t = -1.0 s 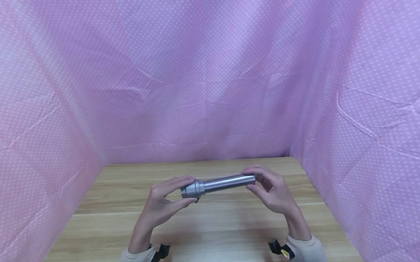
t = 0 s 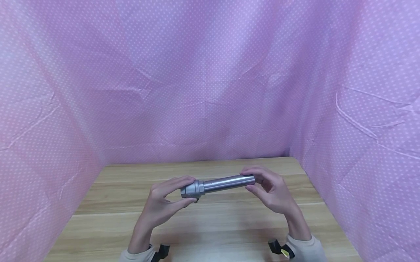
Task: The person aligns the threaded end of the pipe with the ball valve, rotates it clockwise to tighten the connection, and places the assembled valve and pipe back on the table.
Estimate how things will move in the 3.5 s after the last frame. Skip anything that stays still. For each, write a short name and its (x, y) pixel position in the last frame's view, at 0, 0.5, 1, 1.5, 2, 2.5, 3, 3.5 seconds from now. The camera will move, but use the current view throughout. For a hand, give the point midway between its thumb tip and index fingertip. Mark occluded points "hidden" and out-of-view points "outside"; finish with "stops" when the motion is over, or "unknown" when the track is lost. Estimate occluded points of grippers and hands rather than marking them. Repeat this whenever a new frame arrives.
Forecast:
metal ball valve with blue handle: (192, 190) (193, 191) (193, 190) (193, 190) (196, 191) (200, 196) (201, 200) (201, 201)
steel pipe: (229, 183) (230, 183) (230, 183) (228, 182) (227, 186) (227, 191) (226, 197) (226, 199)
left hand: (191, 194) (192, 195) (192, 195) (192, 194) (196, 194) (200, 201) stops
right hand: (245, 184) (245, 184) (245, 183) (242, 182) (237, 187) (236, 194) (236, 200) (235, 202)

